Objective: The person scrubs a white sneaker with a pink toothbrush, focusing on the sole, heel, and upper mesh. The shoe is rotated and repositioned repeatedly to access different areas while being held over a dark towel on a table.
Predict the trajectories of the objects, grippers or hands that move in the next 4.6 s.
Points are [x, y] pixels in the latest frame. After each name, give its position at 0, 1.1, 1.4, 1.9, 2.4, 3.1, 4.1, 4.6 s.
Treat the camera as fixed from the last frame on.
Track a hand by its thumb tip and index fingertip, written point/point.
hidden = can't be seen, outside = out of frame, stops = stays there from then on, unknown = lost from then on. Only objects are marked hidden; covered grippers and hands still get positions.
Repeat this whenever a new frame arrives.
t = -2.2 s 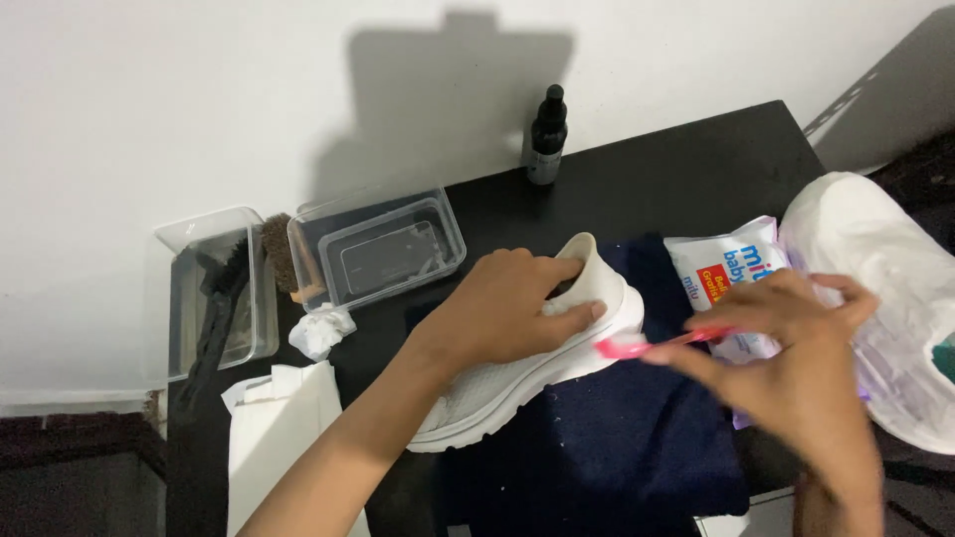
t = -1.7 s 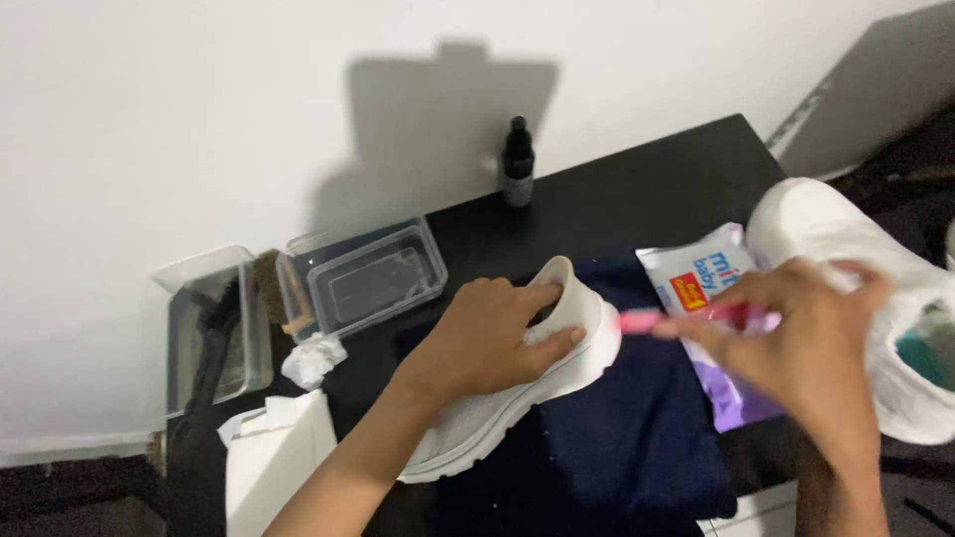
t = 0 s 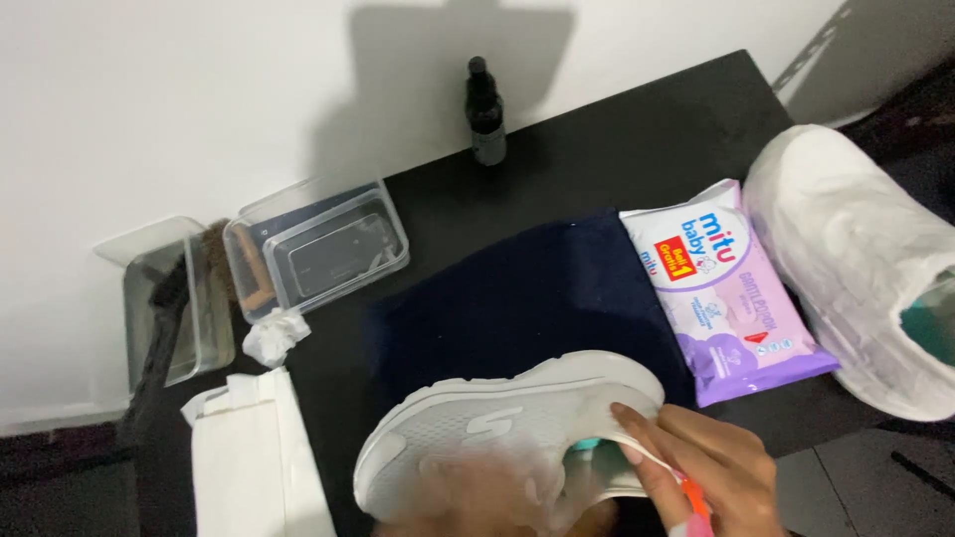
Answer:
white mesh sneaker: [510, 433] [487, 372] [486, 363] [492, 372] [502, 393] [506, 395] [490, 397] [501, 403]
pink toothbrush: [694, 500] [581, 450] [592, 404] [615, 398] [661, 392] [606, 436] [552, 453] [663, 383]
right hand: [624, 446]/[615, 413] [592, 451]/[578, 434] [602, 408]/[584, 383] [615, 416]/[620, 384] [645, 422]/[653, 410] [622, 415]/[590, 394] [554, 431]/[567, 398] [613, 407]/[639, 372]

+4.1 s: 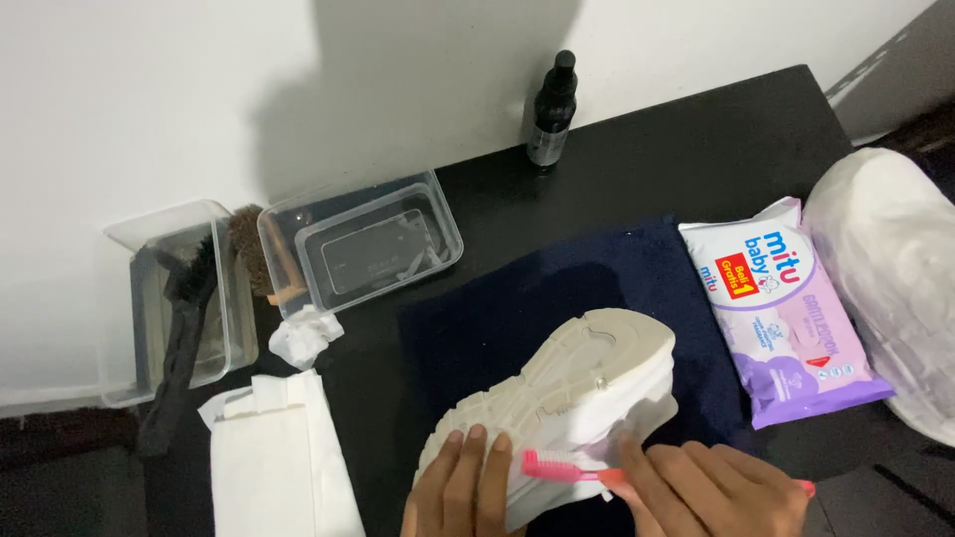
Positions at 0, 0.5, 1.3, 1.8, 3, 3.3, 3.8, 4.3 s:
pink toothbrush: [634, 479] [760, 411] [711, 427] [738, 423] [790, 375] [773, 396] [684, 463] [665, 415]
left hand: [526, 506]/[502, 439] [524, 479]/[514, 452] [519, 491]/[515, 455] [527, 528]/[514, 454] outside/[515, 456] [529, 533]/[512, 447] [524, 481]/[502, 412] [518, 478]/[498, 426]
right hand: [639, 457]/[644, 419] [707, 435]/[723, 395] [578, 413]/[686, 433] [571, 436]/[691, 455] [691, 354]/[785, 381] [708, 400]/[744, 379] [701, 488]/[666, 419] [683, 442]/[666, 403]

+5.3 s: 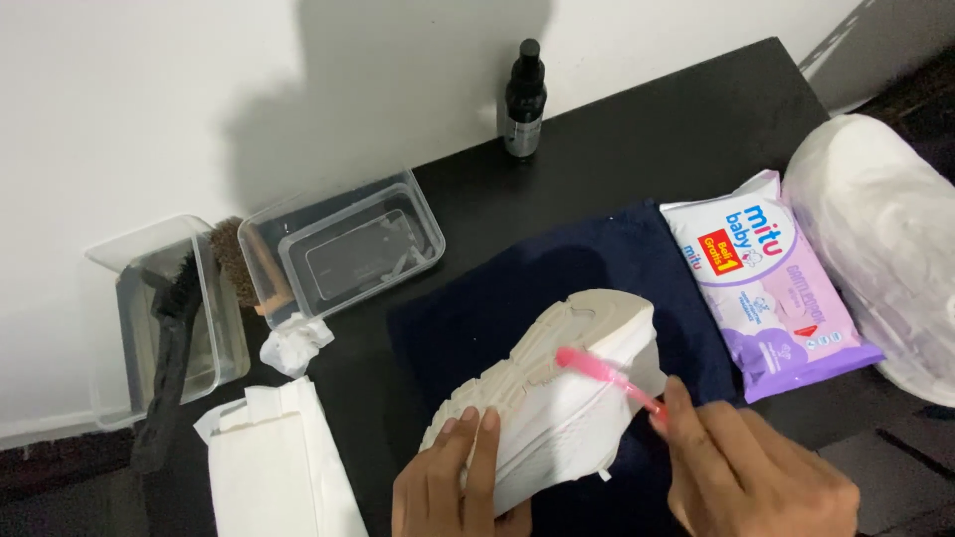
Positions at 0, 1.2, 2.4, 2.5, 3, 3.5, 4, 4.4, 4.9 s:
white mesh sneaker: [540, 398] [571, 456] [589, 478] [588, 477] [584, 474] [565, 478] [573, 482] [571, 478] [586, 470]
pink toothbrush: [654, 406] [805, 355] [718, 435] [737, 431] [697, 444] [651, 461] [668, 450] [659, 454] [718, 432]
left hand: [515, 467]/[494, 420] [531, 495]/[500, 462] [527, 493]/[512, 470] [516, 489]/[512, 473] [546, 508]/[511, 465] [544, 501]/[514, 463] [546, 502]/[519, 462] [534, 495]/[515, 466] outside/[515, 459]
right hand: [687, 452]/[657, 404] [728, 392]/[789, 361] [642, 487]/[725, 450] [660, 482]/[739, 439] [609, 479]/[710, 460] [571, 515]/[649, 473] [589, 503]/[672, 466] [578, 504]/[655, 467] [618, 467]/[722, 441]

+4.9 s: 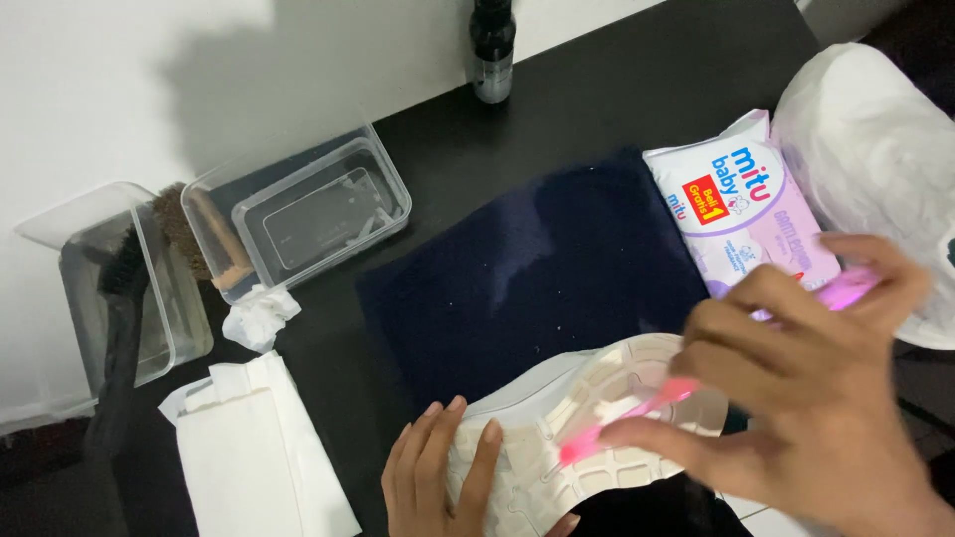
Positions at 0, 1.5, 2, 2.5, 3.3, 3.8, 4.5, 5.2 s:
white mesh sneaker: [564, 427] [527, 340] [491, 313] [479, 315] [512, 308] [526, 315] [529, 432] [512, 447]
pink toothbrush: [694, 382] [849, 338] hidden hidden [836, 388] [757, 382] [606, 405] [599, 372]
left hand: [574, 514]/[490, 421] [552, 409]/[452, 347] [506, 377]/[409, 290] [458, 407]/[399, 284] [543, 405]/[430, 276] [541, 403]/[464, 319] [544, 480]/[478, 388] [512, 400]/[512, 414]
right hand: [591, 424]/[698, 391] [832, 365]/[763, 290] unknown

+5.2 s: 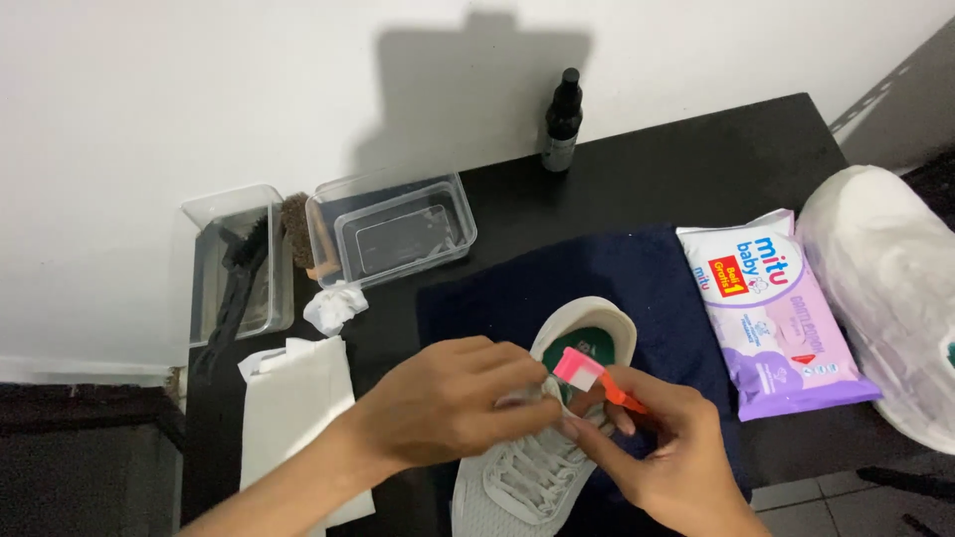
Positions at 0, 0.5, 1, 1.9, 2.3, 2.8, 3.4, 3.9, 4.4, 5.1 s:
white mesh sneaker: [537, 440] [546, 428] [565, 410] [563, 403] [560, 406] [557, 402] [554, 416] [556, 425] stops
pink toothbrush: [619, 395] [625, 402] [696, 380] [617, 446] [637, 435] [671, 436] [666, 436] [665, 429] [667, 422] [634, 414]
left hand: [544, 397]/[543, 407] [543, 405]/[535, 420] [559, 404]/[565, 373] [559, 420]/[598, 347] [563, 436]/[577, 359] [553, 439]/[564, 344] [558, 432]/[556, 374] [558, 440]/[535, 402] [561, 500]/[546, 406] [543, 505]/[570, 393]
right hand: [561, 421]/[575, 413] [563, 420]/[566, 394] [675, 391]/[657, 346] [563, 421]/[567, 417] [564, 411]/[579, 419] [564, 405]/[590, 423] [568, 396]/[592, 418] [569, 408]/[584, 407] [569, 412]/[588, 403] [571, 489]/[614, 388]

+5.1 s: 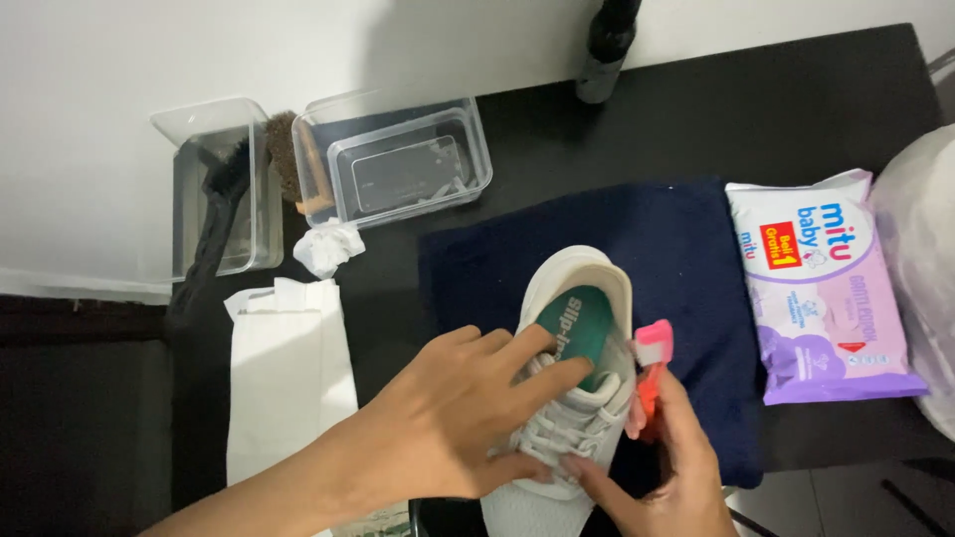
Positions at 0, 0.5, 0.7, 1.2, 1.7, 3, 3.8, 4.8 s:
white mesh sneaker: [567, 400] [558, 391] [567, 391] [594, 318] [593, 306] stops
pink toothbrush: [648, 391] [645, 382] [637, 360] [669, 273] [733, 369] [738, 381] [795, 367] [785, 344]
left hand: [540, 480]/[582, 369] [548, 468]/[484, 308] [531, 467]/[506, 325] [543, 405]/[532, 258] [606, 410]/[537, 297] [606, 421]/[540, 308] [607, 421]/[547, 308] [635, 452]/[545, 306]
right hand: [569, 461]/[628, 361] [608, 423]/[635, 339] [610, 404]/[630, 333] [672, 311]/[672, 253] [708, 371]/[714, 349] [664, 387]/[731, 383] [708, 377]/[775, 372] [695, 378]/[765, 366]

